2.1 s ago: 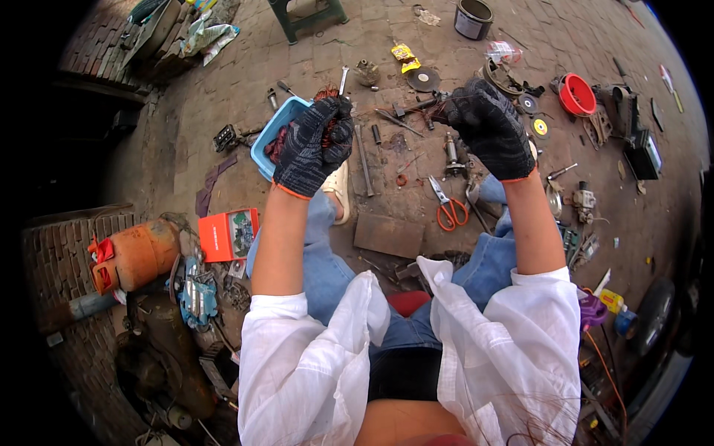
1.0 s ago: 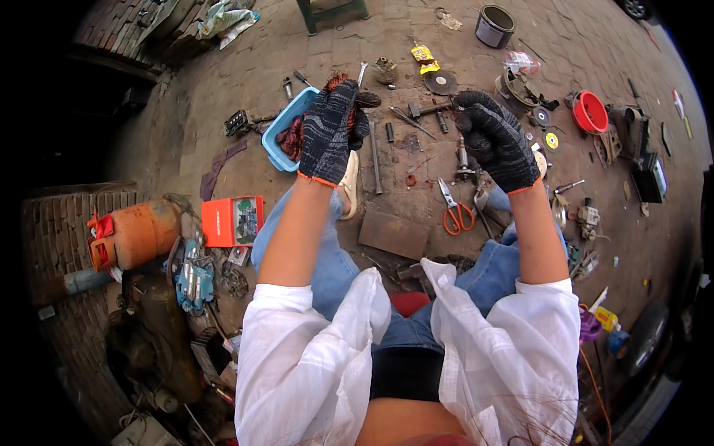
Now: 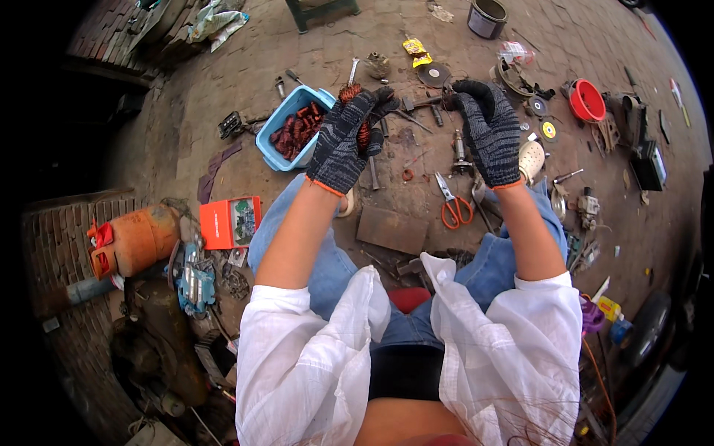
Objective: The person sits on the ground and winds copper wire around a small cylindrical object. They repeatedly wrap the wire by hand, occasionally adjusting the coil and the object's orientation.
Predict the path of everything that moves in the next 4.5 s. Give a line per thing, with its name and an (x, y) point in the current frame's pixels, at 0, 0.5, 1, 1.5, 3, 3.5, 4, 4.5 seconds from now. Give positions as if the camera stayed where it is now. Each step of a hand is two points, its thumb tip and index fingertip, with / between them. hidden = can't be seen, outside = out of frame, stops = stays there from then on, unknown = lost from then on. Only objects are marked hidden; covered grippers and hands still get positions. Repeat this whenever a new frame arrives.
copper wire coil: (357, 114) (339, 93) (329, 91) (327, 89) (295, 85) (283, 81) (263, 87) (294, 86)
left hand: (363, 99)/(374, 95) (352, 90)/(357, 93) (345, 90)/(346, 97) (342, 90)/(346, 93) (311, 83)/(310, 97) (296, 81)/(298, 93) (280, 91)/(283, 90) (313, 90)/(317, 95)
right hand: (461, 98)/(458, 87) (475, 90)/(464, 82) (482, 85)/(471, 80) (481, 92)/(464, 93) (505, 94)/(493, 81) (556, 91)/(556, 76) (584, 92)/(584, 81) (457, 113)/(465, 99)

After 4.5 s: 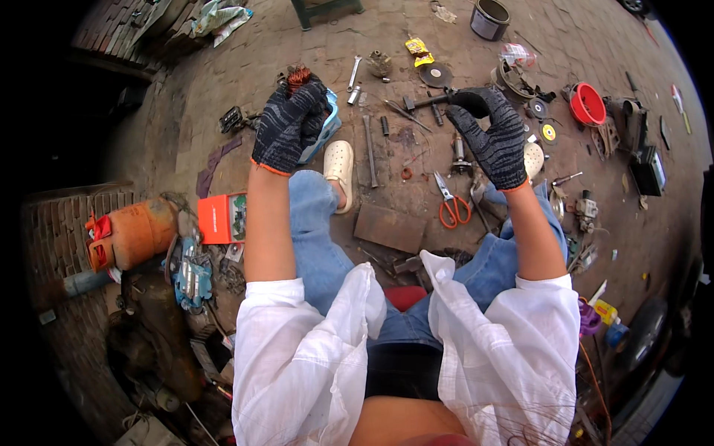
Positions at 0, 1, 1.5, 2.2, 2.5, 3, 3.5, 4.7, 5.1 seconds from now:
copper wire coil: (297, 81) (287, 82) (275, 83) (352, 112) (364, 119) (373, 125) (384, 113) (326, 99) (357, 113)
left hand: (315, 86)/(319, 91) (306, 85)/(309, 90) (302, 80)/(303, 81) (336, 86)/(367, 103) (354, 91)/(386, 108) (370, 99)/(401, 108) (385, 121)/(389, 112) (320, 87)/(334, 82) (348, 96)/(371, 97)
right hand: (457, 111)/(465, 97) (460, 107)/(454, 100) (497, 91)/(485, 87) (432, 120)/(438, 99) (423, 135)/(418, 123) (450, 106)/(443, 103) (499, 94)/(491, 80) (605, 99)/(605, 87) (419, 132)/(425, 108)

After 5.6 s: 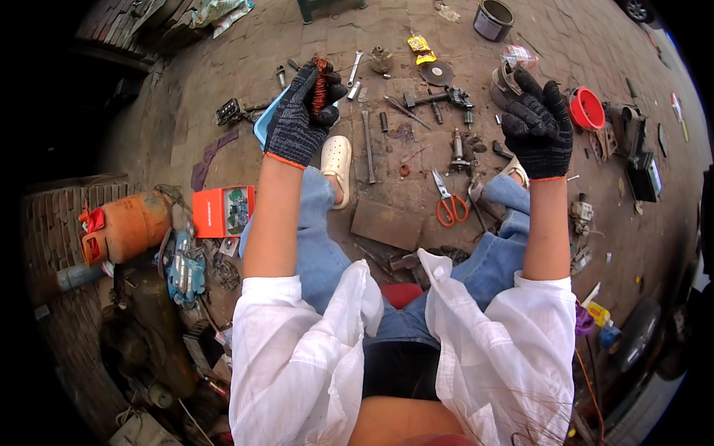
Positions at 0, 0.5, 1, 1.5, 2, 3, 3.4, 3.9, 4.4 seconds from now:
copper wire coil: (320, 88) (320, 90) (400, 105) (398, 96) (387, 88) (346, 69) (398, 88) (317, 62) (374, 82)
left hand: (310, 70)/(325, 71) (320, 78)/(329, 77) (414, 116)/(411, 103) (405, 114)/(400, 82) (374, 95)/(389, 74) (337, 79)/(347, 56) (389, 105)/(391, 75) (304, 73)/(339, 37) (377, 100)/(376, 71)
right hand: (552, 87)/(515, 71) (600, 105)/(595, 95) (429, 128)/(424, 102) (432, 133)/(426, 115) (436, 119)/(432, 106) (456, 124)/(448, 96) (422, 120)/(417, 101) (400, 157)/(391, 146) (437, 131)/(430, 106)

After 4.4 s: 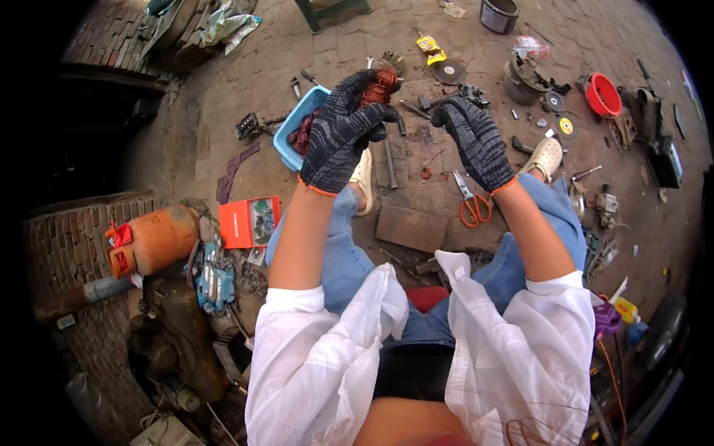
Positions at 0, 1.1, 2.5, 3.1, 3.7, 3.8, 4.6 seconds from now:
copper wire coil: (378, 90) (413, 116) (438, 85) (426, 89) (426, 84) stops
left hand: (382, 108)/(380, 78) (402, 99)/(400, 87) (428, 99)/(428, 83) (417, 89)/(429, 76) (425, 96)/(423, 79) (425, 96)/(424, 80) (427, 91)/(428, 76)
right hand: (450, 133)/(440, 108) (432, 135)/(432, 124) (439, 108)/(434, 100) (446, 103)/(459, 83) (443, 114)/(454, 112) (442, 116)/(454, 113) (450, 114)/(448, 101)

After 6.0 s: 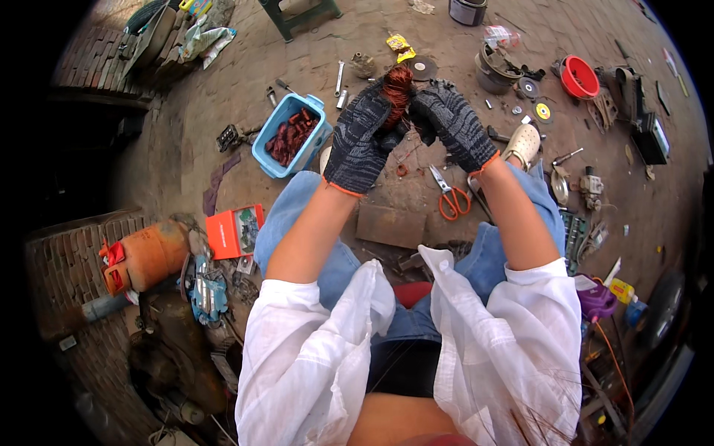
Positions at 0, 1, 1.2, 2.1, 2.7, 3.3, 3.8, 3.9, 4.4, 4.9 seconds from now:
copper wire coil: (396, 96) (392, 86) (399, 87) (410, 106) (393, 93) (396, 85) (400, 97) (403, 99) (404, 91) (411, 91)
left hand: (382, 100)/(396, 81) (394, 92)/(388, 73) (403, 103)/(393, 77) (394, 109)/(411, 93) (372, 95)/(391, 81) (392, 98)/(390, 75) (396, 114)/(398, 91) (382, 103)/(399, 92) (402, 106)/(396, 79) (405, 110)/(399, 79)
right hand: (417, 105)/(418, 112) (430, 89)/(436, 67) (418, 101)/(431, 74) (423, 111)/(419, 93) (443, 78)/(458, 57) (419, 103)/(430, 73) (421, 96)/(433, 72) (422, 96)/(434, 69) (426, 95)/(416, 85) (423, 96)/(416, 76)

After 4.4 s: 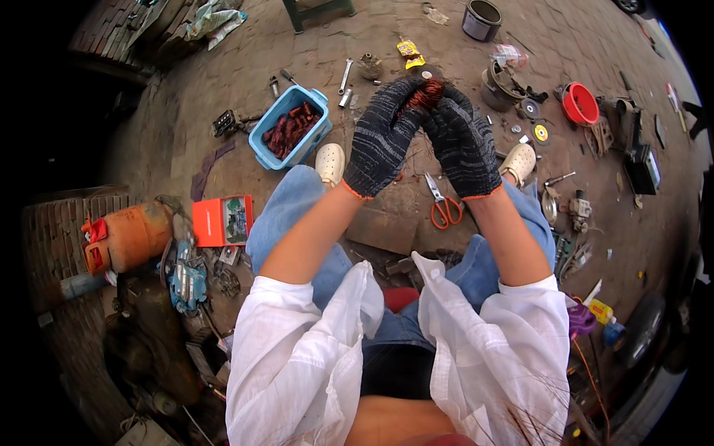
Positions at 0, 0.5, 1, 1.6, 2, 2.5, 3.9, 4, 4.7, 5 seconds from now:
copper wire coil: (423, 98) (429, 99) (412, 91) (389, 82) (363, 83) (376, 93) (381, 87) (391, 91) (395, 100) (400, 101)
left hand: (420, 112)/(417, 86) (421, 117)/(420, 86) (407, 104)/(403, 77) (390, 93)/(385, 79) (348, 84)/(361, 77) (374, 93)/(381, 92) (377, 92)/(375, 84) (388, 100)/(384, 88) (404, 107)/(383, 68) (405, 110)/(393, 75)
right hand: (444, 106)/(434, 93) (440, 106)/(435, 85) (417, 122)/(416, 95) (451, 124)/(436, 119) (459, 132)/(451, 110) (450, 118)/(446, 101) (457, 103)/(447, 98) (450, 111)/(447, 103) (417, 121)/(418, 118) (412, 130)/(413, 125)

